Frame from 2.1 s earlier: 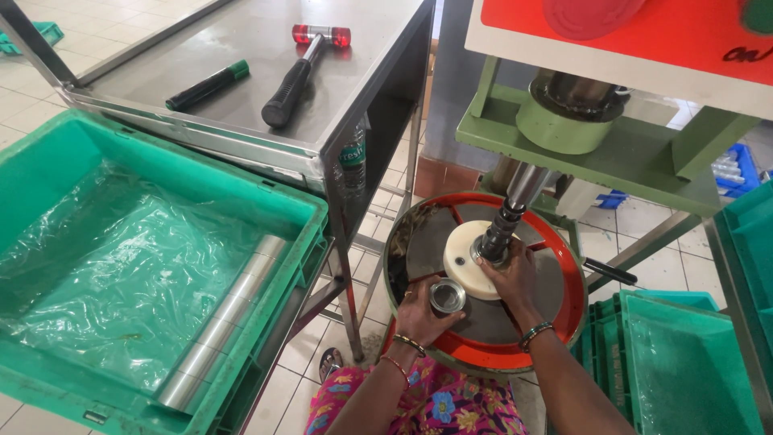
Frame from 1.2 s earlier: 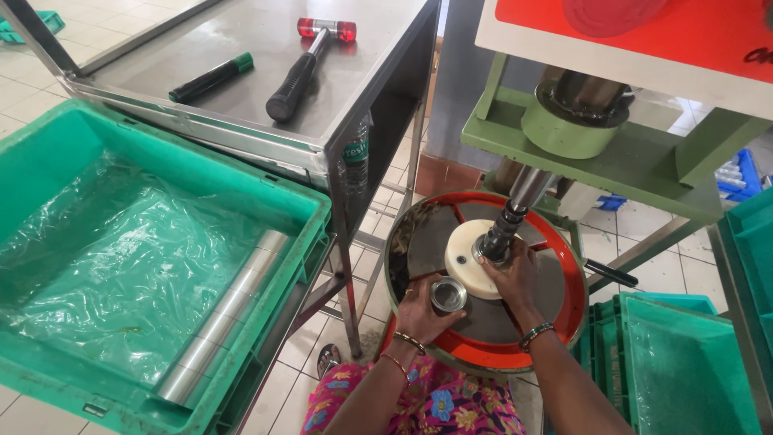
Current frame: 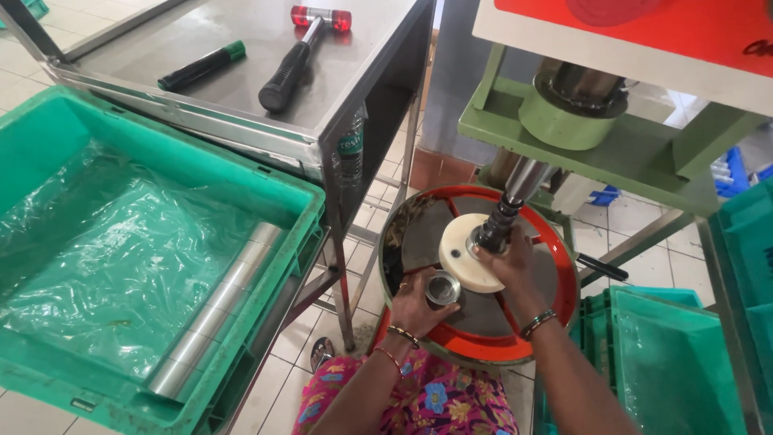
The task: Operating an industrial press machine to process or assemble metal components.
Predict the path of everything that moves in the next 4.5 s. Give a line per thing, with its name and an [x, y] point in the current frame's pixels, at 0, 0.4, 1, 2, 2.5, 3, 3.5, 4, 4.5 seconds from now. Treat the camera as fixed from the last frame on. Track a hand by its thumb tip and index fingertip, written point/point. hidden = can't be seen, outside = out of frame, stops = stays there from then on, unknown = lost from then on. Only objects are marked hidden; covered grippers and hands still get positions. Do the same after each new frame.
shiny metal ring: [482, 243] [481, 245] [480, 244] [477, 244] [476, 245] [478, 250] [506, 261] [657, 318] outside
shiny metal ring: [442, 289] [440, 291] [439, 289] [437, 288] [436, 289] [429, 283] [458, 262] [472, 253] [468, 253]
left hand: [456, 308]/[431, 270] [456, 309]/[431, 270] [454, 310]/[429, 268] [452, 311]/[427, 267] [449, 310]/[424, 264] [448, 300]/[414, 256] [468, 281]/[446, 233] [478, 274]/[465, 228] [477, 266]/[455, 222]
right hand: [476, 250]/[503, 228] [474, 254]/[494, 224] [471, 253]/[495, 223] [470, 253]/[494, 227] [467, 256]/[484, 237] [464, 258]/[490, 228] [494, 277]/[524, 246] [679, 326]/[671, 310] outside

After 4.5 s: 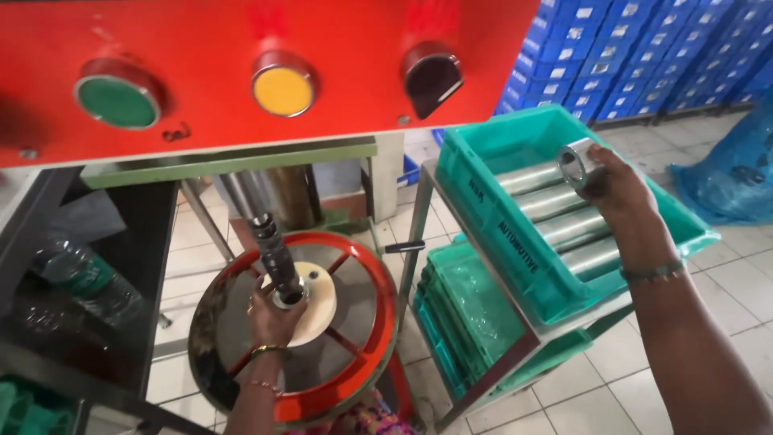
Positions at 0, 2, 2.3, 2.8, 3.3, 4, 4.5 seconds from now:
shiny metal ring: [290, 296] [296, 283] [298, 285] [298, 285] [296, 287] [296, 284] [302, 282]
shiny metal ring: outside outside outside outside outside outside [285, 365]
left hand: [307, 301]/[265, 275] [316, 300]/[260, 268] [260, 434]/[247, 374] outside outside outside [281, 366]/[284, 355]
right hand: [599, 147]/[591, 149] [476, 218]/[471, 212] [380, 314]/[375, 308] [356, 338]/[354, 328] [312, 296]/[309, 257] stops

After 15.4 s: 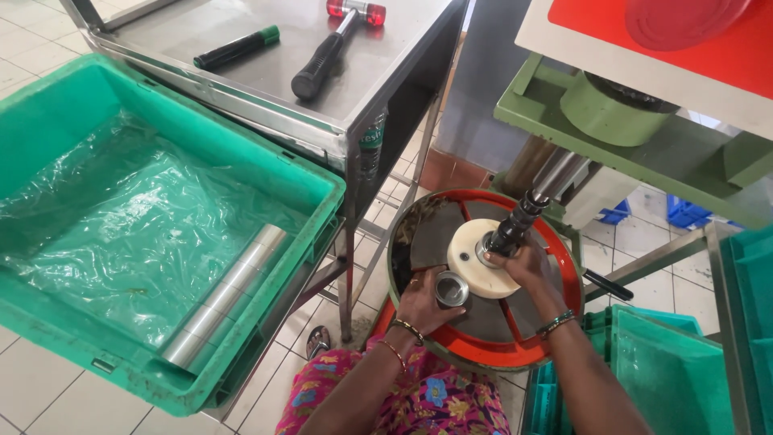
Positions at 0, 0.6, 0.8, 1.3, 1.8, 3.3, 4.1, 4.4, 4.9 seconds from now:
shiny metal ring: [492, 250] [491, 251] [492, 250] [497, 252] [540, 278] outside hidden hidden hidden
shiny metal ring: [451, 290] [450, 290] [447, 287] [454, 261] [481, 255] [473, 248] [470, 243] [498, 247] [498, 247]
left hand: [462, 312]/[442, 265] [459, 310]/[439, 265] [457, 308]/[436, 262] [466, 282]/[444, 233] [487, 276]/[475, 229] [485, 266]/[469, 218] [474, 261]/[459, 211] [482, 273]/[479, 237] [243, 200]/[242, 197]
right hand: [485, 260]/[508, 234] [484, 260]/[501, 235] [482, 261]/[503, 234] [486, 262]/[513, 235] [528, 287]/[555, 267] outside unknown

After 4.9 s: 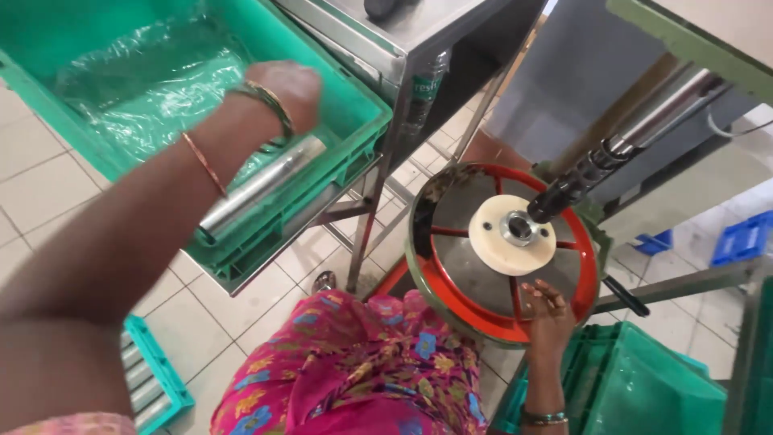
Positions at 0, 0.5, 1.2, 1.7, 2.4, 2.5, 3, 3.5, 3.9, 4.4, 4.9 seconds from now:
shiny metal ring: [310, 147] [326, 149] [389, 200] [478, 261] stops
left hand: [307, 110]/[306, 109] [338, 152]/[329, 137] [374, 175]/[371, 207] [478, 251]/[471, 247] [482, 290]/[480, 239] stops
right hand: [534, 295]/[538, 286] [545, 302]/[552, 294] [518, 240]/[545, 213] [523, 245]/[555, 211] [519, 245]/[546, 215] [519, 246]/[548, 216] [521, 245]/[552, 216] [520, 245]/[549, 216] [521, 243]/[545, 220] [521, 243]/[553, 218] [520, 244]/[554, 216]

